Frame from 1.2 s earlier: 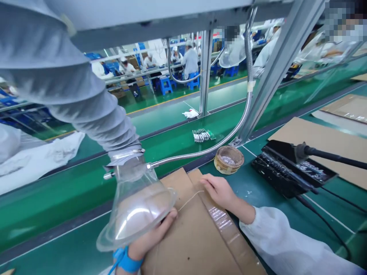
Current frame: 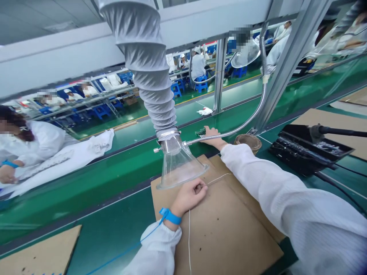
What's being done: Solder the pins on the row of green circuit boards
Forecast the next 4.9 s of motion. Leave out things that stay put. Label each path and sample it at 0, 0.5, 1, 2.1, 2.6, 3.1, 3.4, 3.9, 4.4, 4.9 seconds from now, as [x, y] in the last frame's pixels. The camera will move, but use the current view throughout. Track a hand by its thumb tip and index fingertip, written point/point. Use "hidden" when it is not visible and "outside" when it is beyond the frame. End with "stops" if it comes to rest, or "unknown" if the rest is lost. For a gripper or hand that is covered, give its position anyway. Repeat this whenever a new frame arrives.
batch of green circuit boards: [203, 134] [216, 180] [197, 231] [190, 202] [190, 202] [192, 202] [192, 203] [195, 202] [194, 203] [190, 206]
thin solder wire: [204, 186] [195, 214] [162, 241] [163, 242] [163, 239] [164, 246] [164, 248] [164, 252] [179, 193] [179, 194]
left hand: [205, 189]/[203, 192] [195, 207]/[180, 219] [178, 196]/[183, 191] [186, 204]/[181, 185] [192, 228]/[183, 182] [196, 221]/[185, 185] [197, 220]/[186, 184] [196, 217]/[188, 189] [185, 221]/[179, 193] [189, 226]/[180, 190]
right hand: [199, 141]/[205, 128] [218, 192]/[210, 165] [207, 237]/[177, 219] [194, 219]/[184, 189] [192, 222]/[185, 191] [194, 223]/[185, 192] [196, 224]/[185, 187] [201, 221]/[189, 190] [199, 219]/[188, 192] [197, 224]/[186, 192]

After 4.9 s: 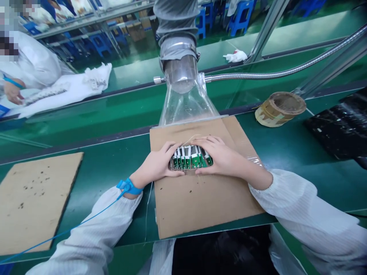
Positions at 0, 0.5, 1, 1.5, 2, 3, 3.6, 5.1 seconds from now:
batch of green circuit boards: [190, 158] [193, 158] [192, 158] [197, 157] [198, 157] [185, 160] [183, 160] [188, 161]
thin solder wire: [181, 146] [151, 186] [150, 186] [174, 144] [173, 143] [166, 144] [163, 144] [155, 151]
left hand: [185, 174]/[182, 143] [183, 173]/[183, 145] [181, 172]/[183, 147] [178, 170]/[178, 142] [174, 173]/[172, 140] [165, 172]/[166, 146] [161, 172]/[164, 144] [159, 167]/[162, 153]
right hand: [194, 174]/[188, 145] [199, 173]/[192, 147] [198, 172]/[192, 147] [223, 161]/[217, 135] [230, 162]/[225, 134] [205, 159]/[200, 150] [200, 160]/[197, 150] [194, 162]/[189, 149]

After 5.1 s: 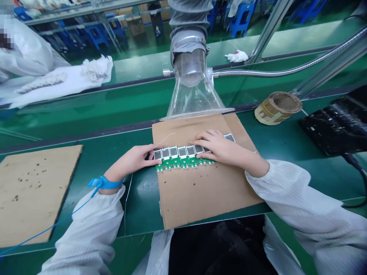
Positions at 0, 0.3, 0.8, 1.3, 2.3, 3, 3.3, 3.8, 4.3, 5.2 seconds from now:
thin solder wire: [158, 145] [156, 147] [156, 148] [151, 145] [148, 140] [147, 140] [153, 143] [163, 149] [214, 167] [207, 160]
left hand: [162, 161]/[164, 148] [163, 161]/[164, 148] [163, 160]/[163, 148] [156, 147]/[156, 142] [153, 143]/[154, 141] [149, 143]/[148, 144] [153, 144]/[153, 145] [161, 151]/[161, 152] [208, 168]/[206, 171] [203, 164]/[203, 166]
right hand: [197, 156]/[191, 144] [215, 154]/[210, 137] [212, 153]/[204, 141] [223, 151]/[216, 137] [228, 149]/[219, 134] [229, 147]/[221, 137] [229, 147]/[221, 138] [229, 145]/[223, 136] [259, 172]/[244, 182] unknown

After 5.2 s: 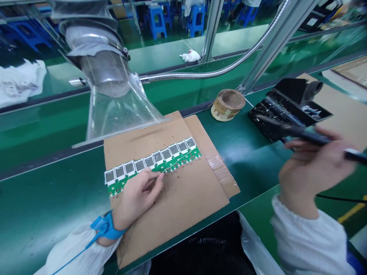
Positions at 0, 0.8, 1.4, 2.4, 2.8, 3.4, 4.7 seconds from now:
black soldering iron: hidden [237, 166] [232, 169] [228, 171] [228, 172] [223, 172] [213, 177]

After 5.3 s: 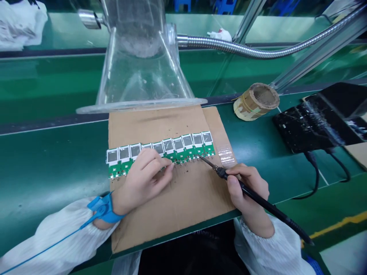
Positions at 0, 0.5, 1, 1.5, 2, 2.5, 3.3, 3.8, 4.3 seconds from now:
thin solder wire: [174, 162] [164, 155] [168, 160] [168, 161] [169, 160] [169, 162] [169, 162] [163, 159] [165, 160]
black soldering iron: [243, 186] [243, 181] [240, 183] [238, 183] [240, 183] [240, 183] [234, 185] [238, 186] [230, 185]
left hand: [170, 164]/[171, 169] [161, 158]/[161, 162] [164, 162]/[164, 165] [163, 162]/[164, 165] [164, 162]/[165, 166] [165, 163]/[166, 168] [165, 162]/[166, 168] [160, 160]/[161, 164] [161, 160]/[162, 164]
right hand: [226, 175]/[228, 175] [229, 170]/[229, 169] [225, 170]/[224, 171] [222, 171]/[222, 171] [222, 171]/[222, 171] [225, 172]/[224, 172] [217, 173]/[218, 172] [224, 175]/[223, 173] [214, 174]/[214, 173]

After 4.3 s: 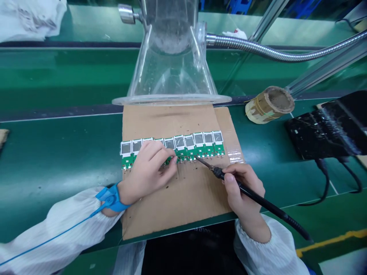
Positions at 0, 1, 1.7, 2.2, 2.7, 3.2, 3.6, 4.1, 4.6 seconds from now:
thin solder wire: [178, 156] [178, 157] [179, 157] [178, 157] [179, 160] [192, 187] [154, 170] [139, 118] [142, 134]
black soldering iron: [241, 186] [240, 187] [236, 188] [235, 189] [240, 187] [216, 191] [224, 187] [235, 169] [235, 183]
left hand: [173, 156]/[175, 160] [172, 156]/[174, 161] [174, 157]/[176, 162] [174, 158]/[176, 162] [175, 161]/[177, 165] [185, 188]/[189, 191] [139, 168]/[137, 170] [139, 121]/[133, 121] [140, 133]/[136, 133]
right hand: [224, 174]/[224, 173] [224, 175]/[224, 173] [219, 175]/[219, 175] [218, 175]/[219, 175] [222, 176]/[226, 171] [196, 188]/[197, 182] [206, 177]/[205, 175] [221, 164]/[220, 154] [220, 174]/[222, 170]

